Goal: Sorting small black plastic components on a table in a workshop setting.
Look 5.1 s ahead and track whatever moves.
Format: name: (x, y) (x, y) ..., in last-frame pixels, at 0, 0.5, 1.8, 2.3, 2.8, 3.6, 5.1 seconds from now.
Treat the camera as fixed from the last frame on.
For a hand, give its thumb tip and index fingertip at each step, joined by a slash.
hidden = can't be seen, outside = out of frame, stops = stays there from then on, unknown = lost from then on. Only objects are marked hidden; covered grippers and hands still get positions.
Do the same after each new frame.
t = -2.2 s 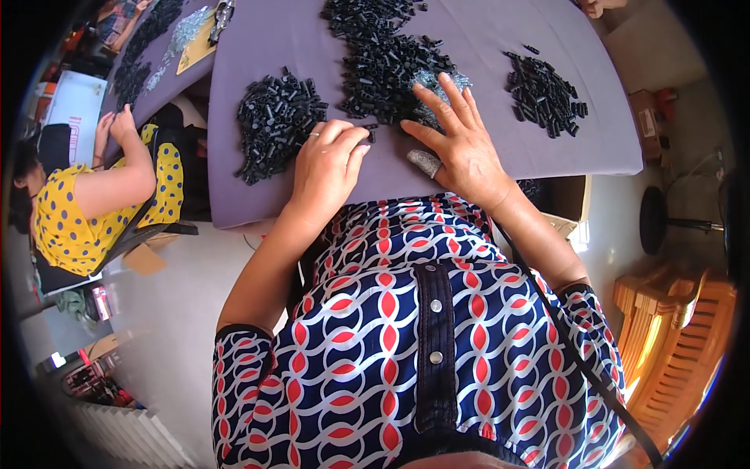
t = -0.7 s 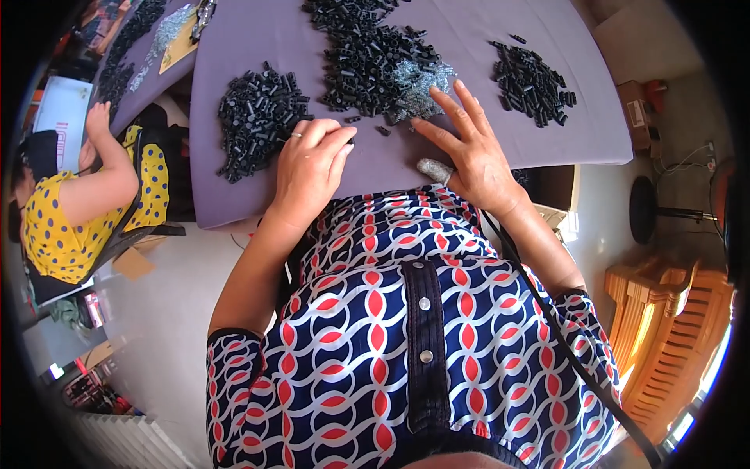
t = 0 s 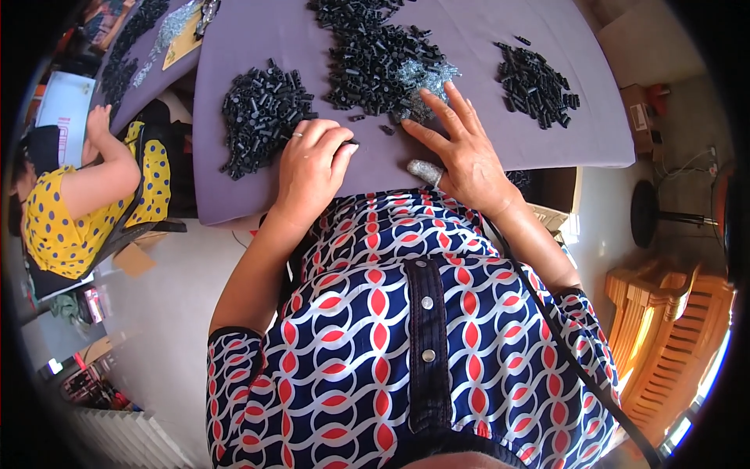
right hand: (430, 162)/(408, 124) (426, 171)/(414, 129) (443, 159)/(417, 125) (430, 161)/(412, 128) (444, 176)/(422, 140) (428, 176)/(406, 145) (425, 133)/(418, 124)

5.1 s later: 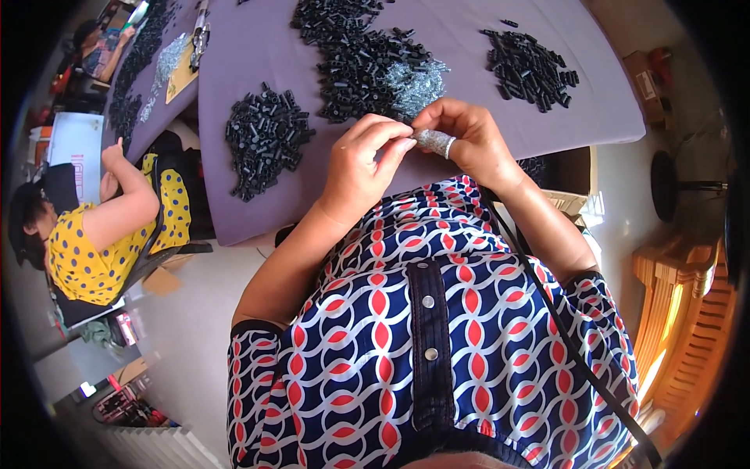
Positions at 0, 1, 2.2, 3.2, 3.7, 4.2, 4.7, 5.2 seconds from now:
small black plastic piece: hidden hidden hidden (438, 118) (443, 117) (427, 129) (381, 160) (384, 168)
left hand: (406, 141)/(405, 129) (404, 134)/(399, 129) (356, 152)/(353, 142) (308, 142)/(303, 137) (303, 158)/(301, 148) (335, 158)/(336, 141) (381, 167)/(379, 146) (384, 174)/(386, 152)
right hand: (421, 135)/(413, 127) (420, 142)/(415, 131) (449, 145)/(431, 127) (454, 137)/(442, 119) (457, 131)/(445, 116) (446, 145)/(431, 129) (416, 168)/(396, 150) (406, 173)/(399, 163)

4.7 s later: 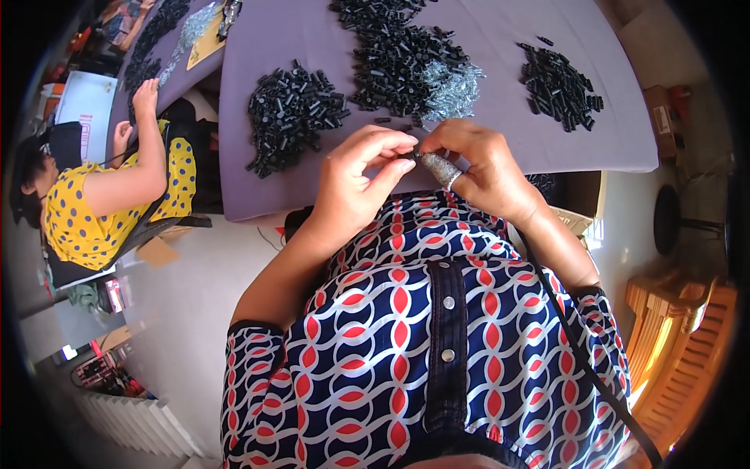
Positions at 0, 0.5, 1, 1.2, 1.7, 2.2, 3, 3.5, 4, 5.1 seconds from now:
small black plastic piece: (410, 155) (412, 163) (415, 171) (406, 170) (384, 168) (364, 167) (403, 163) (405, 166) (412, 155) (418, 150)
small black plastic piece: (376, 144) (376, 144) (376, 144) (376, 144) (376, 144) (388, 147) (410, 153) (413, 163) hidden (420, 143)
left hand: (409, 162)/(411, 140) (410, 169)/(416, 147) (411, 176)/(421, 150) (408, 192)/(424, 170) (400, 202)/(402, 188) (362, 172)/(361, 164) (399, 171)/(402, 162) (404, 175)/(404, 161) (412, 167)/(413, 162) (408, 154)/(428, 154)
right hand: (443, 167)/(427, 146) (433, 171)/(427, 160) (434, 174)/(427, 164) (427, 196)/(420, 189) (418, 205)/(414, 199) (385, 157)/(379, 151) (424, 158)/(409, 146) (428, 171)/(415, 157) (424, 165)/(411, 151) (419, 172)/(398, 122)

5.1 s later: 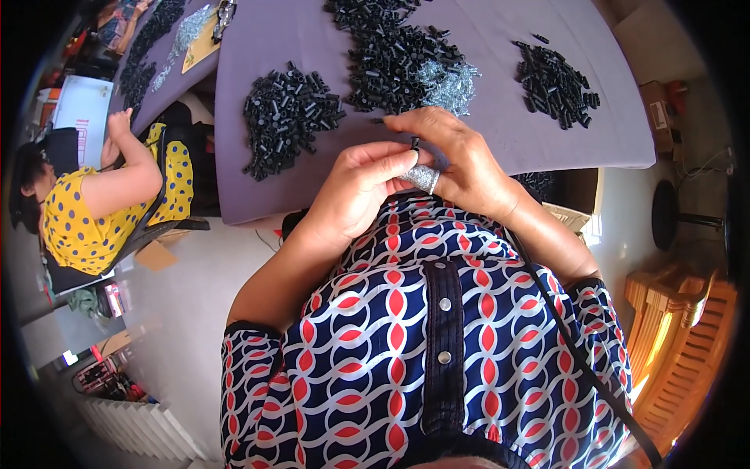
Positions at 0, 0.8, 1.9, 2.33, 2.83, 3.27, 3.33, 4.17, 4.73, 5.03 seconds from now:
small black plastic piece: (415, 149) (498, 100) hidden hidden hidden hidden hidden hidden hidden hidden
small black plastic piece: (416, 142) (502, 94) hidden hidden hidden hidden hidden hidden hidden hidden
small black plastic piece: hidden hidden hidden (390, 147) (377, 147) (367, 147) (366, 145) (386, 146) (393, 168) (397, 165)
small black plastic piece: (377, 121) (377, 121) (377, 121) (377, 121) (377, 121) (382, 128) (382, 129) (391, 142) (397, 164) (401, 163)
left hand: (405, 153)/(424, 153) (342, 128)/(341, 114) (354, 129)/(353, 121) (386, 152)/(391, 134) (395, 175)/(403, 168) (357, 151)/(367, 141) (354, 150)/(364, 139) (376, 149)/(383, 138) (381, 159)/(393, 157) (385, 156)/(396, 153)
right hand: (416, 171)/(394, 121) (489, 105)/(495, 75) (441, 141)/(428, 126) (434, 153)/(422, 137) (429, 178)/(422, 162) (402, 127)/(390, 112) (395, 130)/(385, 119) (399, 146)/(394, 137) (421, 167)/(403, 155) (428, 174)/(407, 157)

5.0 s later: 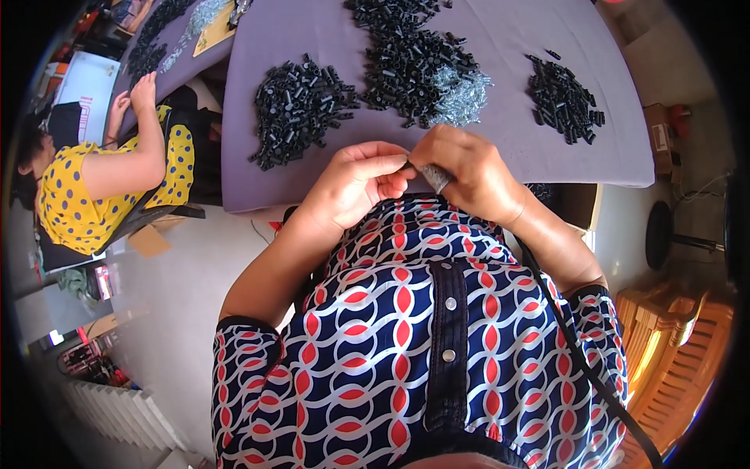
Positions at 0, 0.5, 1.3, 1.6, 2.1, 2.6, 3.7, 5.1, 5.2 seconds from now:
small black plastic piece: (405, 166) (408, 150) (411, 149) (417, 145) (419, 150) (426, 163) (432, 160) hidden hidden
small black plastic piece: (410, 164) (414, 147) (415, 148) (419, 140) (422, 143) (427, 151) (437, 153) hidden hidden
left hand: (394, 156)/(405, 155) (395, 151)/(402, 147) (397, 148)/(405, 139) (406, 148)/(403, 121) (404, 143)/(405, 137) (408, 152)/(432, 161) (401, 147)/(405, 142) (350, 126)/(351, 111) (350, 123)/(351, 113)
right hand: (435, 177)/(417, 159) (429, 157)/(416, 129) (419, 167)/(422, 128) (421, 169)/(415, 128) (428, 167)/(416, 131) (417, 178)/(413, 135) (441, 157)/(437, 124) (460, 155)/(434, 124) (464, 160)/(436, 130)

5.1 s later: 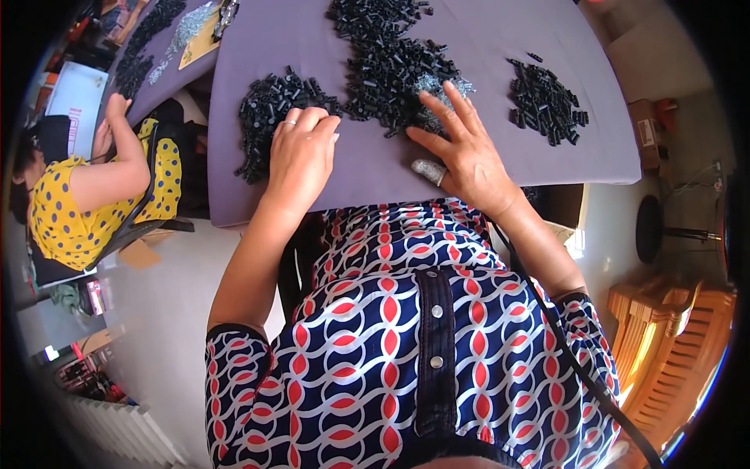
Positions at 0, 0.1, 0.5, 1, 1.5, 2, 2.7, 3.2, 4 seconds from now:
small black plastic piece: hidden hidden (351, 136) (375, 153) (380, 153) (386, 152) (407, 163) (394, 161) (373, 158)
left hand: (334, 136)/(334, 121) (334, 132)/(334, 122) (350, 140)/(350, 130) (377, 159)/(376, 149) (376, 157)/(385, 151) (381, 157)/(390, 149) (399, 165)/(407, 161) (408, 184)/(418, 179) (362, 159)/(374, 160)
right hand: (444, 162)/(417, 131) (448, 167)/(420, 138) (449, 168)/(431, 145) (436, 152)/(423, 136) (443, 149)/(435, 139) (449, 158)/(436, 148) (431, 168)/(419, 151) (422, 183)/(421, 169) (402, 139)/(399, 134)

